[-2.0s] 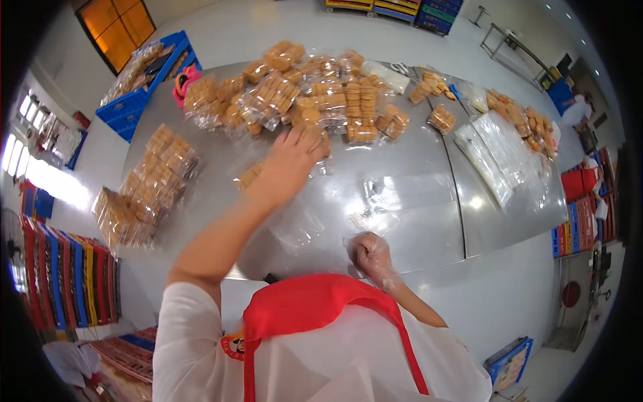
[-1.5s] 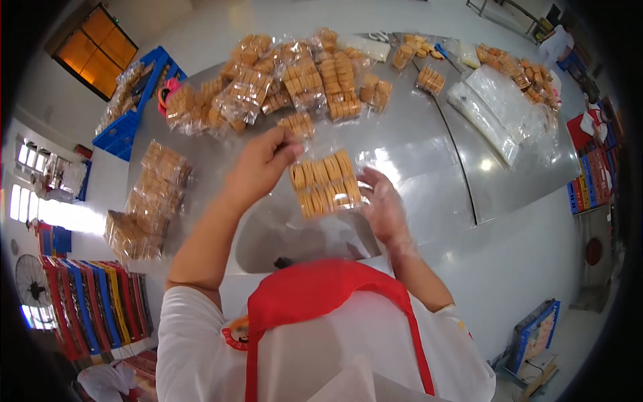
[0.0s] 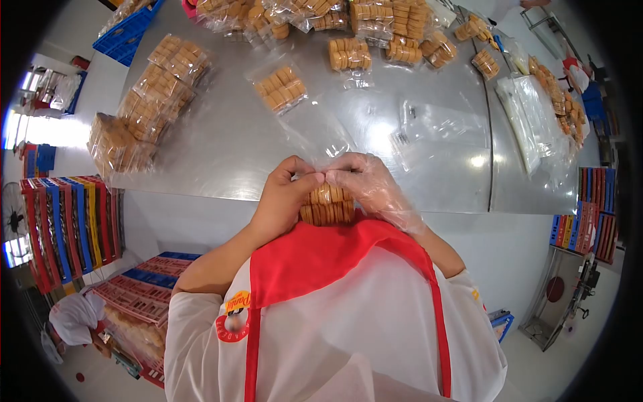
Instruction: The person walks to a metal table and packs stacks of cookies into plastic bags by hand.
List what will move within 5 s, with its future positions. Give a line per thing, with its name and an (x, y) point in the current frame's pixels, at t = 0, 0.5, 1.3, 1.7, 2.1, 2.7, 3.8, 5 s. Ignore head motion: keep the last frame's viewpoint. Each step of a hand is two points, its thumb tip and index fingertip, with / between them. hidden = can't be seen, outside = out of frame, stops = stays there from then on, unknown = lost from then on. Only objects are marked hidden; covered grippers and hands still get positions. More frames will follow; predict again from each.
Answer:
long clear bag holding cookie packs: (296, 111) (296, 111) (296, 111) (296, 111) (296, 111) (296, 111) hidden (337, 127)
small wrapped cookie pack: (327, 203) (332, 203) (345, 169) (406, 113) (439, 138) (411, 168) (408, 122) (332, 121)
left hand: (316, 176)/(316, 172) (311, 202)/(322, 185) (333, 137)/(337, 124) (390, 179)/(394, 122) (357, 165)/(370, 143) (331, 173)/(330, 157) (333, 103)/(358, 77) (385, 197)/(399, 154)
right hand: (330, 177)/(325, 176) (347, 196)/(332, 185) (337, 193)/(350, 115) (415, 115)/(401, 71) (447, 146)/(445, 109) (426, 170)/(412, 151) (397, 145)/(417, 90) (344, 141)/(349, 128)

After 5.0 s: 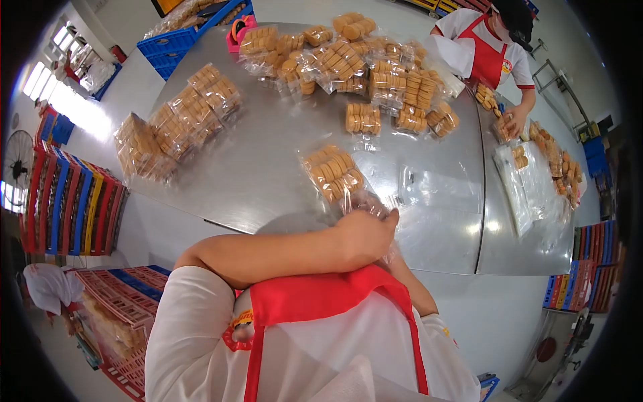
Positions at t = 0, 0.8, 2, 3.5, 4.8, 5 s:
long clear bag holding cookie packs: (342, 183) (325, 162) (320, 144) (290, 131) stops
small wrapped cookie pack: (339, 177) (318, 146) (323, 141) (291, 127) stops
small wrapped cookie pack: (363, 119) (363, 119) (363, 119) (363, 119) (330, 229) (327, 228)
left hand: (374, 247)/(391, 212) (295, 155)/(286, 143) (307, 155)/(310, 150) (287, 194)/(286, 180) (323, 198)/(319, 203) (321, 199)/(318, 205)
right hand: (346, 197)/(352, 186) (313, 177)/(313, 176) (405, 243)/(396, 249) (377, 153)/(377, 142) (345, 198)/(341, 205) (343, 203)/(340, 209)

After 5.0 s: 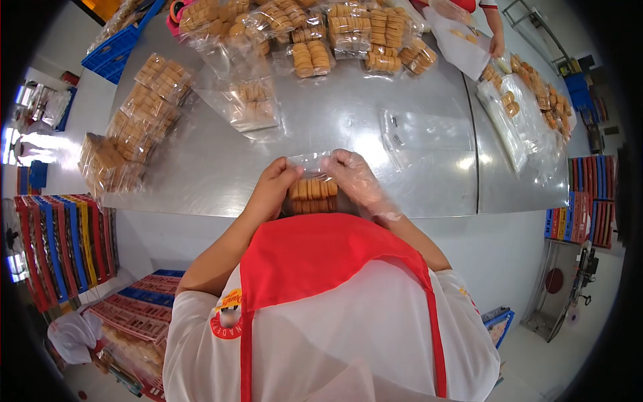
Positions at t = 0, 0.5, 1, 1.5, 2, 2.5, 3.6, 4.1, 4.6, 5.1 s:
long clear bag holding cookie packs: (246, 98) (246, 98) (246, 98) (246, 98) (246, 98) (236, 98) (255, 110) (267, 128) (252, 114) (250, 113)
small wrapped cookie pack: (312, 194) (309, 194) (309, 195) (308, 196) (321, 139) (324, 71) (257, 112) (265, 136) (266, 132) (267, 129)
left hand: (298, 165)/(296, 171) (296, 169)/(292, 173) (291, 177)/(299, 175) (303, 207)/(299, 184) (293, 136)/(313, 140) (205, 72)/(202, 53) (214, 113)/(236, 54) (227, 138)/(257, 73) (274, 182)/(284, 153) (280, 170)/(290, 150)
right hand: (323, 163)/(321, 170) (320, 165)/(319, 170) (320, 170)/(314, 171) (321, 190)/(315, 185) (351, 133)/(316, 108) (335, 69)/(298, 30) (251, 122)/(259, 112) (261, 151)/(264, 146) (252, 139)/(240, 119) (356, 174)/(351, 164)

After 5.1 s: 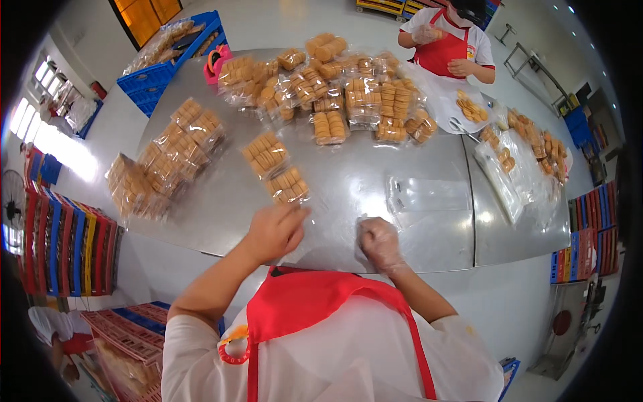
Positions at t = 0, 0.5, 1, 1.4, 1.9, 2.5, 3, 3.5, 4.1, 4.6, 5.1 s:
long clear bag holding cookie packs: (278, 173) (279, 172) (279, 172) (279, 172) (279, 172) (279, 172) (279, 172) (280, 175) (308, 191) (304, 188) (302, 190)
small wrapped cookie pack: (265, 155) (265, 155) (265, 155) (265, 155) (265, 155) (265, 155) (265, 155) (265, 155) (288, 171) (285, 171) (281, 172)
small wrapped cookie pack: (287, 187) (287, 187) (287, 187) (287, 187) (287, 187) (287, 187) (287, 187) (287, 187) (311, 197) (306, 195) (304, 198)
small wrapped cookie pack: (330, 127) (330, 127) (356, 214) (335, 250) (330, 261) (329, 263) (325, 251) (328, 248) (334, 203) (329, 205) (324, 211)
left hand: (300, 223)/(309, 207) (312, 133)/(311, 125) (357, 182)/(357, 176) (331, 219)/(329, 214) (309, 238)/(319, 233) (310, 257)/(323, 248) (325, 234)/(331, 232) (304, 233)/(313, 208) (350, 235)/(353, 218) (351, 236)/(355, 214) (350, 239)/(355, 220)
right hand: (362, 233)/(359, 224) (380, 213)/(379, 210) (400, 192)/(384, 183) (348, 217)/(338, 218) (337, 235)/(330, 236) (344, 258)/(332, 246) (321, 265)/(328, 220) (334, 242)/(324, 237) (351, 206)/(336, 200) (348, 205)/(335, 206) (344, 210)/(333, 207)

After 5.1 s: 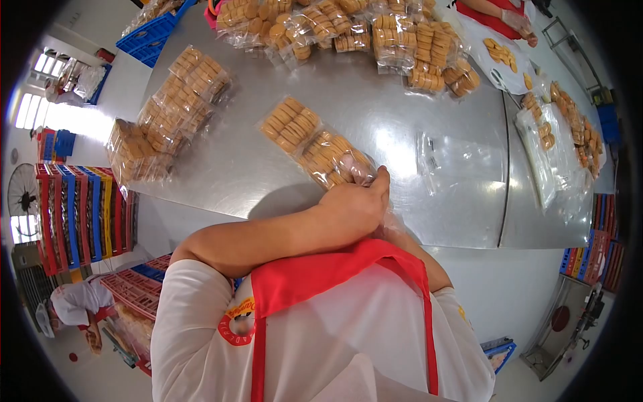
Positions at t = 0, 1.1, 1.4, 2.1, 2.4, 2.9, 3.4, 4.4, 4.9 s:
long clear bag holding cookie packs: (316, 146) (318, 144) (350, 160) (341, 216) (341, 196) (337, 186) (327, 184) (143, 91) (146, 132)
small wrapped cookie pack: (290, 124) (320, 172) (341, 216) (312, 230) (310, 193) (307, 182) (288, 175) (129, 100) hidden
small wrapped cookie pack: (320, 151) (316, 133) (353, 134) (372, 207) (362, 200) (359, 189) (359, 195) (141, 91) hidden
left hand: (371, 209)/(379, 186) (260, 70)/(282, 24) (280, 194)/(344, 156) (318, 211)/(332, 181) (290, 188)/(295, 157) (310, 188)/(294, 147) (354, 204)/(376, 161) (96, 157)/(88, 153) (112, 152)/(103, 147)
right hand: (367, 171)/(354, 165) (308, 117)/(321, 99) (244, 30)/(296, 28) (409, 162)/(384, 167) (409, 177)/(391, 181) (417, 168)/(393, 178) (414, 165)/(385, 177) (112, 60)/(129, 62) (157, 136)/(159, 130)

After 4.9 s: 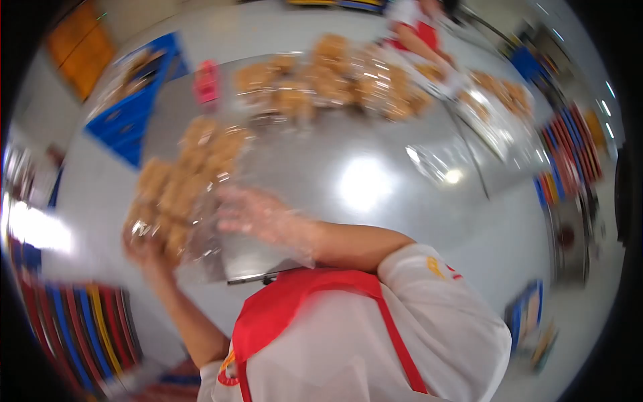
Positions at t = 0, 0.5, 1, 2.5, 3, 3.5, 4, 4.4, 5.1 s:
empty clear plastic bag: (442, 161) (442, 161) (450, 151) (452, 192) (445, 186) (452, 193) (447, 191) (446, 186) (433, 177)
left hand: (145, 234)/(123, 232) (434, 176)/(433, 162) (446, 168)/(440, 158) (453, 145)/(449, 159) (445, 155)/(440, 175) (456, 191)/(450, 192) (448, 188)/(445, 194) (448, 196)/(443, 197) (418, 191)/(428, 180)
right hand: (243, 190)/(231, 188) (462, 206)/(458, 208) (495, 208)/(490, 209) (467, 185)/(463, 188) (455, 184)/(453, 185) (454, 172)/(453, 174) (448, 174)/(446, 177) (447, 187)/(441, 170) (445, 179)/(444, 181)

